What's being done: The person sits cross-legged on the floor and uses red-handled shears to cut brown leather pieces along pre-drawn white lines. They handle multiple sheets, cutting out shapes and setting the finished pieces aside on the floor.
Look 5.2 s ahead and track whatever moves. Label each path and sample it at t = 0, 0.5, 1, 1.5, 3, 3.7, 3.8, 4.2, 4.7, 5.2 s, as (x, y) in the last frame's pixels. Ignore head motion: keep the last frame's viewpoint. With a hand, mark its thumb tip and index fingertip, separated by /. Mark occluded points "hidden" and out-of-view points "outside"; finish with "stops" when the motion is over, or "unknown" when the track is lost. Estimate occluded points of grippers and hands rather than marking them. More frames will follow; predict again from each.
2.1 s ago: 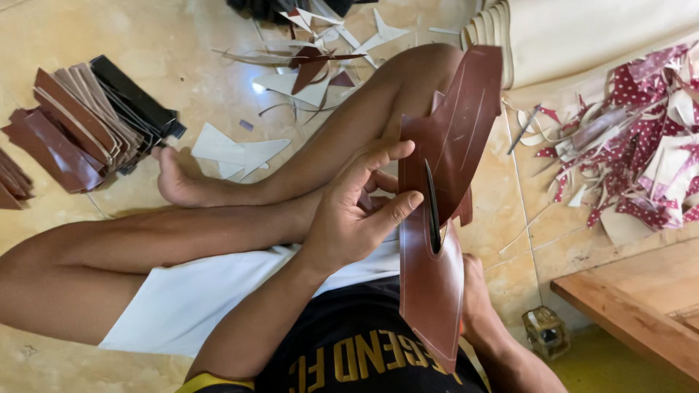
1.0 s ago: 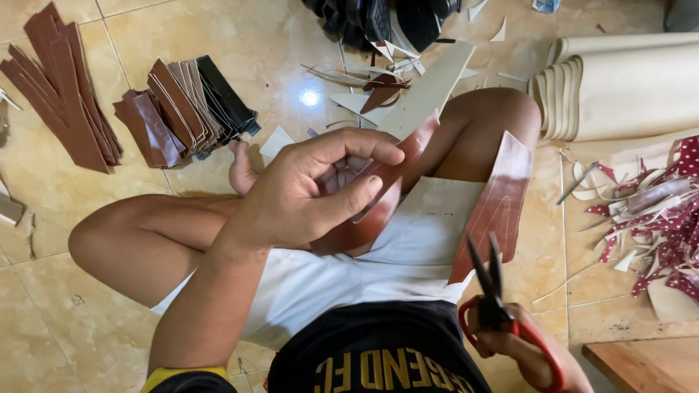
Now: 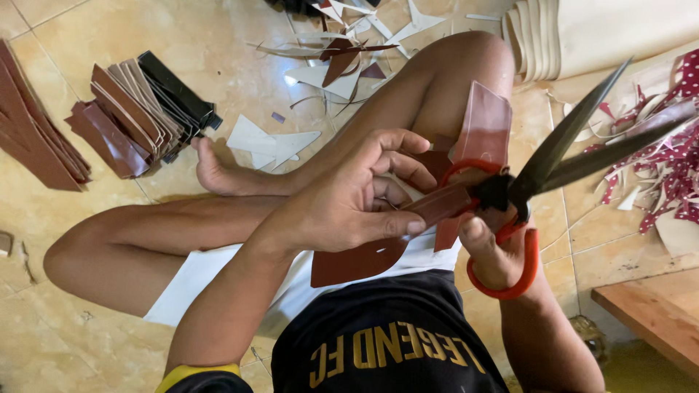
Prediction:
red-handled shears: (513, 194) (498, 165) (443, 191) (396, 219) (404, 217) (412, 217) (409, 221) (408, 208) (394, 201) (416, 188)
V-shaped brown leather piece: (371, 251) (321, 172) (280, 123) (299, 118) (330, 108) (331, 109) (330, 112) (332, 166) (346, 188) (189, 122)
left hand: (411, 223)/(417, 151) (250, 204)/(274, 142) (264, 144)/(271, 116) (276, 146)/(271, 118) (283, 158)/(287, 126) (282, 162)/(289, 131) (278, 162)/(280, 134) (303, 163)/(312, 156) (326, 177)/(333, 168) (113, 149)/(112, 134)
right hand: (466, 212)/(457, 188) (440, 174)/(431, 171) (414, 194)/(419, 188) (375, 235)/(395, 237) (386, 235)/(414, 245) (397, 227)/(420, 237) (398, 234)/(418, 241) (387, 226)/(388, 207) (370, 219)/(382, 215) (397, 201)/(401, 216)

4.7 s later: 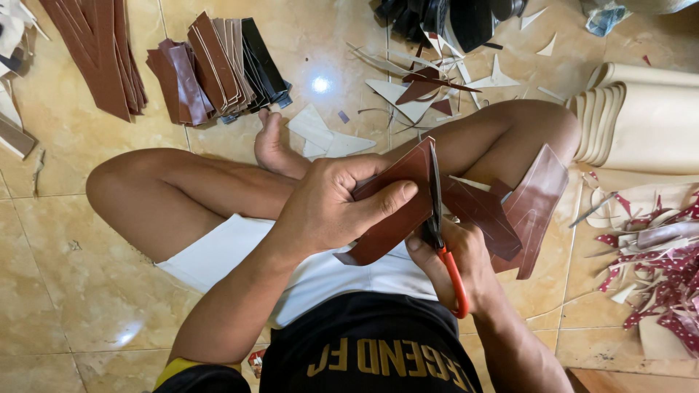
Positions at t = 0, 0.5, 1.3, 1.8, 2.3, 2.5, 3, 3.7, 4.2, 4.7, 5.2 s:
red-handled shears: (438, 231) (450, 226) (501, 162) (442, 202) (455, 211) (523, 226) (564, 241) (578, 231) (442, 239) (443, 236) (451, 221)
V-shaped brown leather piece: (395, 207) (273, 108) (453, 133) (322, 128) (75, 58) (110, 66) stops
pointed brown leather offcut: (481, 213) (481, 213) (481, 213) (481, 213) (481, 213) (454, 211) (505, 213) (447, 110) (446, 114) (442, 119) (456, 143)
left hand: (413, 192)/(411, 186) (223, 110)/(220, 97) (356, 182)/(359, 167) (299, 150)/(300, 114) (22, 60)/outside (57, 53)/(38, 34) (463, 211)/(436, 156) (413, 155)/(398, 107) (438, 178)/(426, 102) (439, 186)/(425, 108) (453, 179)/(451, 109)
right hand: (414, 241)/(421, 241) (431, 233)/(428, 248) (457, 159)/(475, 141) (411, 211)/(414, 189) (428, 226)/(434, 208) (477, 221)/(491, 216) (532, 233)/(548, 238) (547, 228)/(585, 229) (415, 248)/(418, 220) (417, 245)/(427, 247) (419, 237)/(425, 231)

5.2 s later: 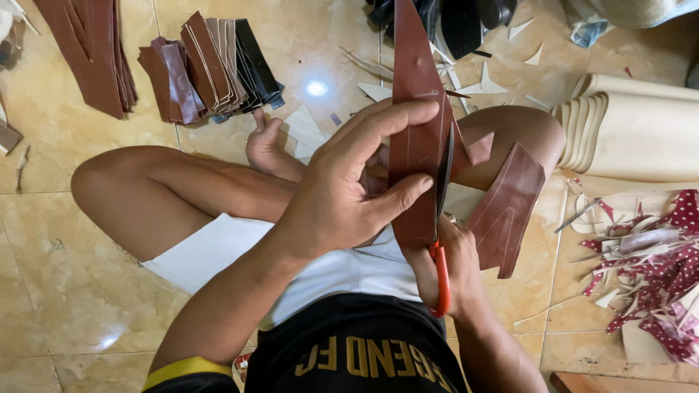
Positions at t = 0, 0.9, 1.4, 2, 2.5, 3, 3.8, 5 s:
red-handled shears: (439, 222) (456, 244) (463, 234) (412, 234) (415, 221) (419, 223) (423, 204) (450, 236)
pointed brown leather offcut: (418, 136) (418, 183) (376, 196) (349, 113) (369, 112) (372, 114) (385, 154) (358, 198)
left hand: (435, 178)/(431, 105) (381, 224)/(406, 196) (377, 189)/(384, 134) (365, 176)/(360, 131) (390, 188)/(387, 116) (397, 191)/(393, 119) (405, 183)/(398, 118) (361, 222)/(396, 190)
right hand: (407, 238)/(414, 232) (430, 255)/(434, 234) (442, 241)/(453, 255) (395, 247)/(399, 236) (386, 238)/(396, 221) (394, 233)/(400, 240) (396, 225)/(401, 221) (435, 246)/(450, 257)

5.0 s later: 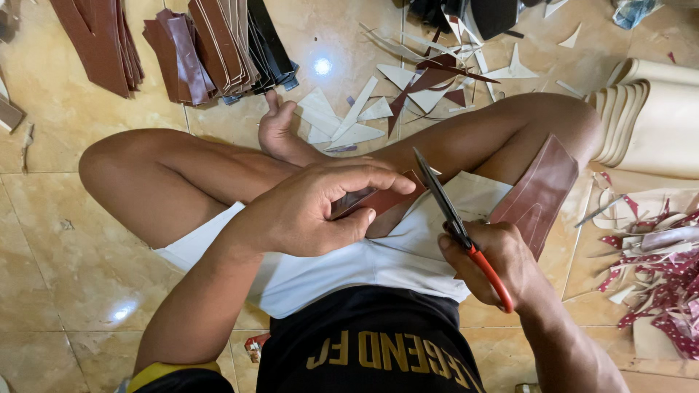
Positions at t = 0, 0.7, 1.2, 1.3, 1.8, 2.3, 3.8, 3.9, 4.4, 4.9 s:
red-handled shears: (462, 235) (486, 226) (558, 231) (579, 233) (511, 217) (495, 208) (452, 243) (450, 245) (448, 238) (449, 236)
pointed brown leather offcut: (382, 199) (166, 42) (215, 57) stops
wide brown leather sheet with white lines: (537, 196) (537, 196) (516, 198) (532, 194) (466, 160) (408, 154) (376, 101) (375, 103) (379, 98) (394, 120)
left hand: (374, 218)/(412, 186) (171, 53)/(152, 10) (461, 241)/(461, 194) (480, 232)/(466, 180) (442, 185)/(450, 132) (410, 172)/(411, 85) (383, 129)/(347, 50) (382, 130)/(349, 51) (390, 144)/(353, 50) (398, 146)/(363, 67)
right hand: (446, 245)/(461, 256) (464, 228)/(471, 227) (523, 228)/(529, 224) (530, 236)/(530, 220) (459, 232)/(469, 207) (453, 227)/(441, 221) (434, 259)/(444, 260) (433, 258)/(446, 263) (432, 252)/(438, 249) (433, 249)/(441, 243)

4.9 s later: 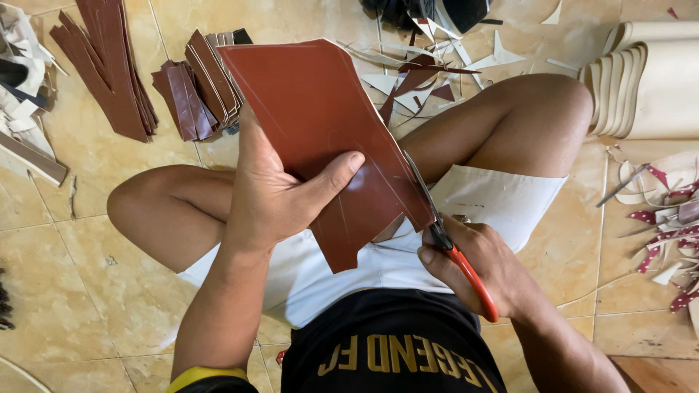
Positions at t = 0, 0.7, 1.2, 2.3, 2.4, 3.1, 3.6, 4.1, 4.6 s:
red-handled shears: (441, 237) (442, 238) (446, 220) (456, 222) (453, 225) (453, 221) (436, 226) (425, 229) (424, 226)
wide brown leather sheet with white lines: (325, 142) (349, 169) (383, 198) (376, 204) (374, 212) (367, 222) (305, 91) (334, 111) (330, 110)
left hand: (359, 159)/(306, 91) (380, 187)/(336, 113) (400, 219)/(363, 128) (386, 182)/(384, 154) (392, 191)/(389, 162) (386, 203)/(387, 193) (374, 162)/(369, 146) (382, 188)/(385, 152) (375, 173)/(377, 135)
right hand: (424, 252)/(434, 244) (429, 257)/(438, 262) (424, 267)/(415, 213) (435, 238)/(438, 229) (432, 241)/(435, 223) (436, 227)/(453, 239) (419, 240)/(419, 229) (403, 245)/(408, 234) (403, 242)/(413, 246)

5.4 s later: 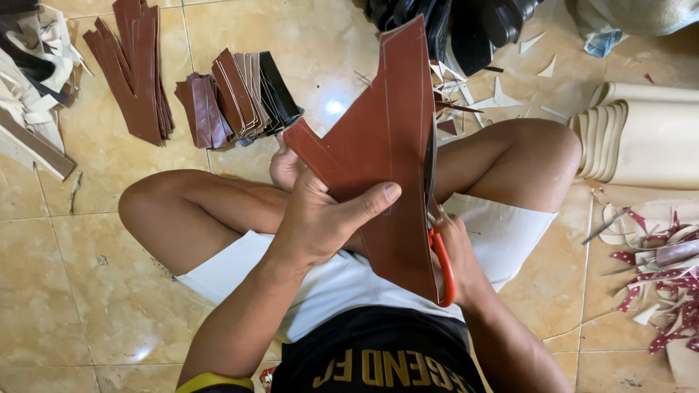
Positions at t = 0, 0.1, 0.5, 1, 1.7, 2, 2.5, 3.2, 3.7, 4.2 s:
red-handled shears: (433, 213) (431, 208) (426, 215) (439, 201) (460, 212) (426, 248) (423, 229) (417, 216) (410, 222) (414, 214)
wide brown leather sheet with white lines: (382, 158) (381, 162) (380, 175) (393, 211) (393, 123) (395, 102) (413, 97) (403, 106) (383, 116) (383, 144)
left hand: (393, 192)/(391, 169) (393, 193)/(392, 174) (375, 180)/(375, 155) (390, 208)/(396, 186) (386, 171)/(360, 114) (381, 171)/(365, 95) (395, 198)/(391, 120) (390, 184)/(379, 104) (379, 158)/(364, 90) (377, 164)/(364, 103)
right hand: (401, 251)/(403, 232) (397, 251)/(403, 230) (401, 231)/(400, 230) (416, 217)/(416, 229) (407, 224)/(413, 208) (402, 260)/(405, 247) (393, 238)/(404, 233) (396, 234)/(400, 227) (399, 245)/(402, 246) (391, 243)/(393, 234)

